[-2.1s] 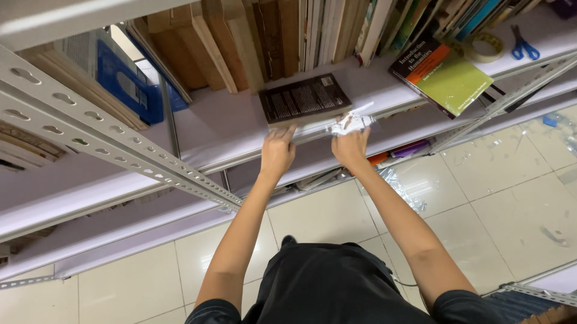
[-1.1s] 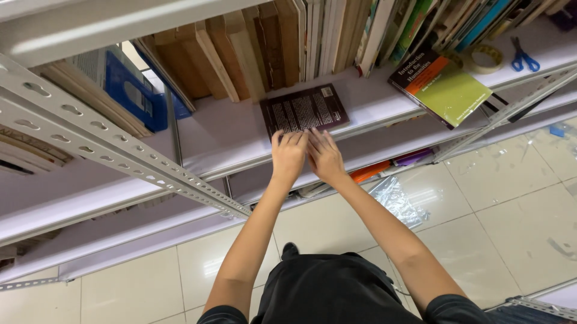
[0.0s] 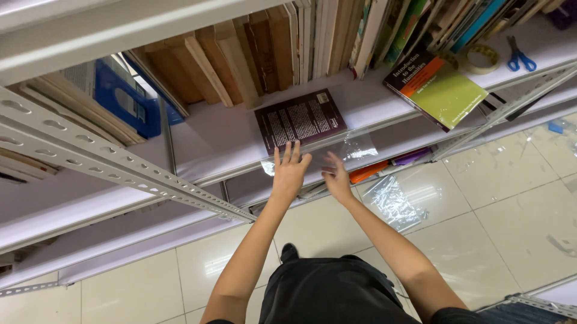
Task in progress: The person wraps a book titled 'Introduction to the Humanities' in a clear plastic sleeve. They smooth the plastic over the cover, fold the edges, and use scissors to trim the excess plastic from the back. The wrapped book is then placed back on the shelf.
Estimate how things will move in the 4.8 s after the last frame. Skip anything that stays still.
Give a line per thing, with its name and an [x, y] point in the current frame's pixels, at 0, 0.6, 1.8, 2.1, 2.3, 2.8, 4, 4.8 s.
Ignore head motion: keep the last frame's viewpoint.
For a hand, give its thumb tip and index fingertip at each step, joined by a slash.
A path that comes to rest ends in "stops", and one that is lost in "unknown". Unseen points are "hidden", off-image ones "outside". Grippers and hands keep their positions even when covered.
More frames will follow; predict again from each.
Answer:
paperback book with purple back and green front: [300, 121] [301, 122] [301, 124] [301, 121] [302, 121] [308, 122] [323, 132] [348, 158]
clear plastic sleeve: [317, 144] [311, 140] [312, 136] [313, 132] [314, 128] [321, 121] [340, 144] [361, 151]
left hand: [301, 163]/[306, 158] [303, 159]/[302, 142] [304, 157]/[303, 143] [303, 154]/[304, 141] [305, 153]/[304, 142] [309, 140]/[311, 134] [338, 171]/[323, 145] [330, 149]/[333, 147]
right hand: [324, 173]/[329, 152] [349, 131]/[355, 123] [347, 120]/[352, 116] [350, 113]/[355, 111] [353, 113]/[356, 112] [363, 115]/[368, 113] [348, 147]/[351, 145] [386, 158]/[380, 147]

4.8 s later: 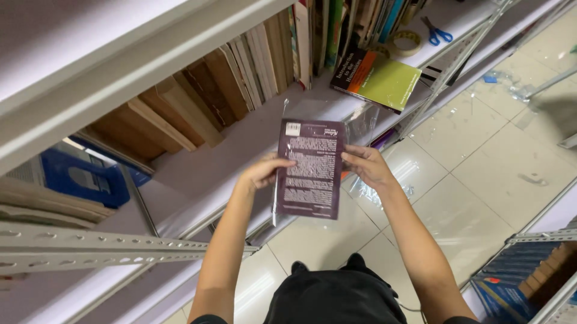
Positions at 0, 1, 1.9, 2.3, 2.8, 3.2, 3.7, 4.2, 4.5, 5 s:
paperback book with purple back and green front: [311, 168] [425, 147] [401, 93] [422, 81] [440, 78] [446, 79] [445, 85] [410, 99] [384, 108] [365, 107]
clear plastic sleeve: [322, 157] [429, 131] [397, 88] [426, 68] [436, 72] [444, 72] [444, 82] [409, 98] [385, 109] [367, 107]
blue-handled scissors: [436, 32] [436, 32] [436, 32] [436, 32] [436, 32] [449, 24] [446, 33] [450, 58] [453, 69] [460, 84]
left hand: [293, 164]/[296, 160] [414, 146]/[407, 133] [394, 90]/[384, 84] [417, 81]/[400, 76] [438, 80]/[419, 76] [445, 81]/[430, 78] [438, 85]/[427, 82] [403, 98]/[391, 92] [377, 106]/[366, 102] [360, 111]/[352, 110]
right hand: [346, 156]/[338, 147] [484, 115]/[477, 112] [443, 77]/[438, 78] [463, 41]/[463, 39] [440, 40]/[445, 31] [455, 25]/[467, 22] [453, 42]/[458, 48] [459, 66]/[451, 70] [452, 80]/[447, 81] [455, 97]/[450, 94]

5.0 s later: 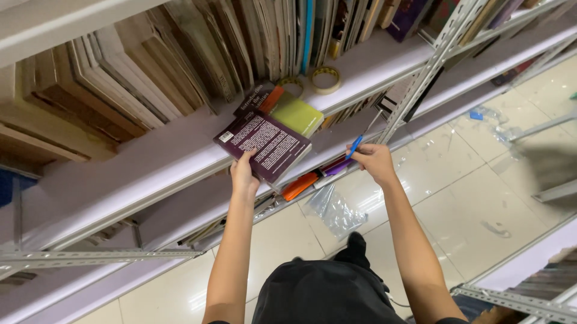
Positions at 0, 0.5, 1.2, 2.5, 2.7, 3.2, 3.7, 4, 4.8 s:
paperback book with purple back and green front: [262, 146] [262, 147] [263, 156] [278, 161] [281, 162] [284, 160] [290, 165] [292, 166] [302, 174]
clear plastic sleeve: [264, 147] [267, 147] [269, 156] [283, 160] [285, 160] [289, 158] [296, 159] [297, 159] [305, 166]
blue-handled scissors: [359, 140] [351, 160] [345, 184] [358, 188] stops
left hand: [253, 150]/[251, 147] [255, 150]/[246, 145] [257, 164]/[244, 156] [273, 171]/[259, 162] [276, 172]/[262, 162] [278, 170]/[264, 161] [285, 174]/[271, 163] [286, 175]/[272, 164] [294, 183]/[283, 172]
right hand: [350, 152]/[348, 148] [351, 172]/[350, 172] [349, 192]/[349, 198] [362, 196]/[366, 203] stops

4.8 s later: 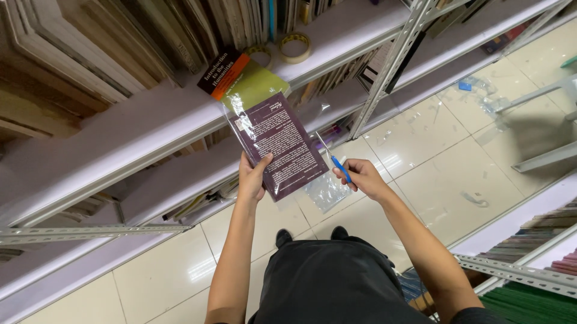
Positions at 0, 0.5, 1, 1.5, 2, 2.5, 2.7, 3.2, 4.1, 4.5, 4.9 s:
paperback book with purple back and green front: [279, 146] [277, 147] [280, 149] [284, 149] [286, 150] [284, 149] [283, 149] [282, 145] [289, 145] stops
blue-handled scissors: [334, 159] [334, 160] [333, 158] [334, 155] [331, 149] [328, 143] [327, 140] [327, 135] [331, 126] [330, 125] [332, 121]
left hand: [270, 155]/[260, 144] [268, 156]/[257, 144] [271, 157]/[260, 146] [274, 157]/[264, 145] [275, 157]/[265, 145] [274, 157]/[264, 144] [273, 156]/[263, 143] [272, 154]/[263, 141] [279, 151]/[269, 138] stops
right hand: [336, 170]/[344, 178] [336, 169]/[344, 178] [335, 168]/[342, 177] [336, 163]/[343, 173] [333, 157]/[338, 167] [328, 151]/[335, 161] [328, 147]/[332, 157] [329, 142]/[332, 151] [334, 134]/[334, 142] [331, 134]/[338, 145] [332, 127]/[340, 139]

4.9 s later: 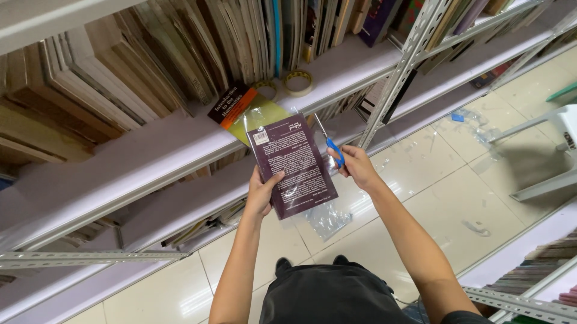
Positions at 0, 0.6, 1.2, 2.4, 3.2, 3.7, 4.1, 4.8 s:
paperback book with purple back and green front: [292, 167] [291, 166] [293, 169] [294, 174] [292, 172] [289, 174] [280, 176] [273, 163]
clear plastic sleeve: [294, 158] [292, 158] [294, 160] [296, 165] [293, 165] [289, 168] [280, 170] [273, 158]
blue-handled scissors: [330, 144] [329, 138] [329, 136] [331, 132] [329, 131] [326, 130] [324, 129] [333, 163]
left hand: [282, 172]/[273, 159] [281, 172]/[272, 157] [283, 174]/[275, 159] [281, 176]/[276, 162] [279, 175]/[273, 160] [277, 178]/[272, 162] [267, 179]/[265, 163] [261, 168]/[255, 153]
right hand: [330, 150]/[338, 161] [328, 144]/[334, 155] [329, 144]/[333, 154] [332, 137]/[332, 145] [328, 136]/[330, 145] [324, 136]/[327, 146] [319, 135]/[322, 145] [333, 168]/[348, 160]

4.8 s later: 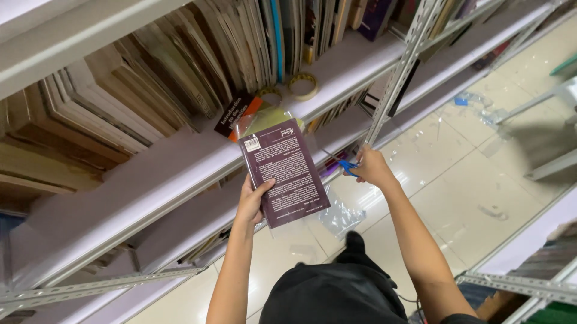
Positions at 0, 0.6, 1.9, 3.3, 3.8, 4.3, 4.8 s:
paperback book with purple back and green front: [285, 174] [296, 143] [216, 177] [167, 198] [167, 187] [126, 196] [149, 187]
clear plastic sleeve: [284, 168] [292, 137] [208, 176] [165, 195] [166, 185] [123, 209] [152, 193]
blue-handled scissors: [343, 165] [355, 77] [352, 70] stops
left hand: [273, 181]/[265, 165] [289, 150]/[275, 143] [216, 196]/[205, 186] [151, 220]/[151, 210] [164, 213]/[156, 210] [74, 246]/[75, 240] [163, 220]/[148, 194]
right hand: [345, 171]/[360, 162] [361, 83]/[364, 81] [242, 151]/[233, 123] [192, 190]/[194, 186] [186, 177]/[183, 161] [146, 210]/[127, 209] [178, 214]/[165, 209]

